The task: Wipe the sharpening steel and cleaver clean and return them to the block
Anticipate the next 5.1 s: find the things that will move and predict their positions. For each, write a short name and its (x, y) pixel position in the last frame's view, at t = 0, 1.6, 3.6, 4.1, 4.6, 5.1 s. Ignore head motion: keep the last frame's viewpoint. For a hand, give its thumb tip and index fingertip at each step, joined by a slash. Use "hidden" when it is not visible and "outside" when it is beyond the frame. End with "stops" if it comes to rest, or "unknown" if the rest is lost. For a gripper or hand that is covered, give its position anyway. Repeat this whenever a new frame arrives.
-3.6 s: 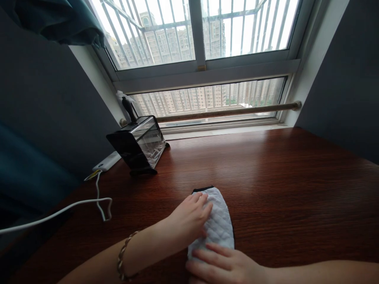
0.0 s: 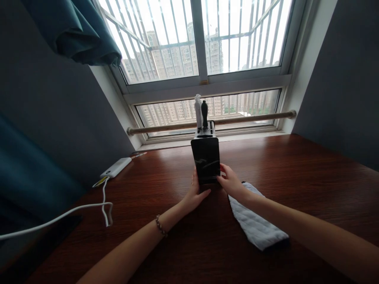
white and black cleaning cloth: (256, 221) hidden (264, 200) (276, 171) (274, 198) (274, 202)
black knife block: (206, 158) (222, 150) stops
black-handled sharpening steel: (205, 128) (218, 122) (225, 63) (243, 132) (261, 203) (265, 209)
left hand: (210, 190)/(195, 167) (221, 181)/(212, 162) (229, 21)/(222, 31) unknown

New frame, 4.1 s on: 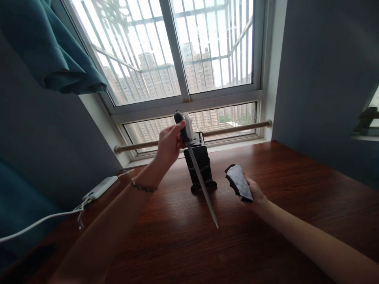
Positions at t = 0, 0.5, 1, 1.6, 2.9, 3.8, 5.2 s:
white and black cleaning cloth: (238, 182) (231, 210) (233, 213) (236, 193) (223, 202) (214, 213) (237, 181)
black-handled sharpening steel: (205, 150) (227, 214) (233, 220) (219, 186) (215, 183) (229, 199) (221, 204)
right hand: (240, 174)/(232, 174) (221, 195)/(212, 203) (223, 213)/(222, 223) (232, 179)/(223, 186) (226, 189)/(229, 192) (217, 213)/(216, 211) (245, 171)/(243, 171)

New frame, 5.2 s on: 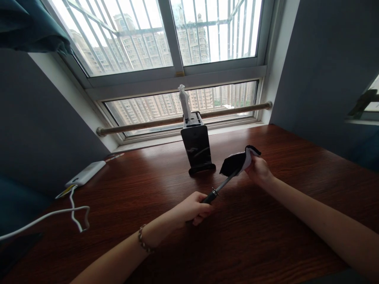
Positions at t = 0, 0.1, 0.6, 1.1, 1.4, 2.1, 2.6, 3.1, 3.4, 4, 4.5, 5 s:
white and black cleaning cloth: (239, 162) (240, 162) (242, 162) (248, 154) (246, 153) (221, 176) (218, 186) (217, 188) (218, 190) stops
black-handled sharpening steel: (223, 185) (223, 186) (223, 186) (223, 182) (221, 173) (223, 177) (225, 179) (226, 180) stops
left hand: (214, 209)/(208, 208) (216, 211)/(209, 209) (215, 212)/(207, 210) (213, 206)/(208, 208) (212, 201)/(207, 204) (214, 202)/(209, 208) (216, 201)/(210, 209) (215, 201)/(210, 207) (214, 200)/(211, 210) (214, 198)/(211, 210) (214, 197)/(211, 210) (216, 205)/(213, 209)
right hand: (248, 152)/(246, 151) (248, 151)/(247, 151) (249, 151)/(250, 151) (256, 149)/(254, 146) (251, 148)/(245, 145) (230, 171)/(227, 168) (225, 185)/(220, 180) (221, 193)/(216, 185) (221, 196)/(218, 186) (219, 195)/(217, 190) stops

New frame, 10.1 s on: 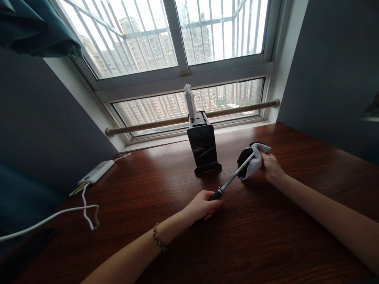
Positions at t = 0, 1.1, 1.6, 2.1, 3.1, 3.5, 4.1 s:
white and black cleaning cloth: (252, 161) (251, 162) (253, 165) (247, 171) (231, 187) (229, 190) (229, 190)

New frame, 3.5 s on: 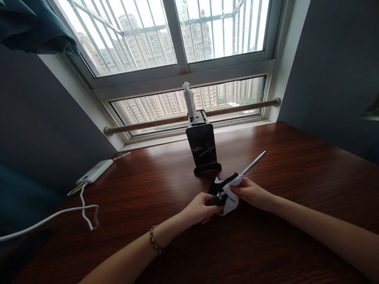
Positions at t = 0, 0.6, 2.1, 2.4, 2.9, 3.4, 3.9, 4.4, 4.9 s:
white and black cleaning cloth: (227, 192) (226, 193) (230, 189) (233, 180) (250, 159) (251, 159) (244, 162) (228, 185) (227, 191)
left hand: (224, 208)/(217, 212) (224, 207)/(218, 210) (222, 196)/(224, 205) (219, 194)/(222, 208) (222, 202)/(217, 201) (218, 196)/(220, 208) (219, 202)/(215, 203) (220, 199)/(223, 207) (221, 198)/(220, 204)
right hand: (230, 188)/(225, 185) (229, 188)/(224, 185) (233, 179)/(228, 179) (239, 168)/(236, 167) (256, 148)/(256, 147) (258, 147)/(258, 147) (250, 152)/(249, 151) (232, 182)/(229, 177) (229, 198)/(227, 187)

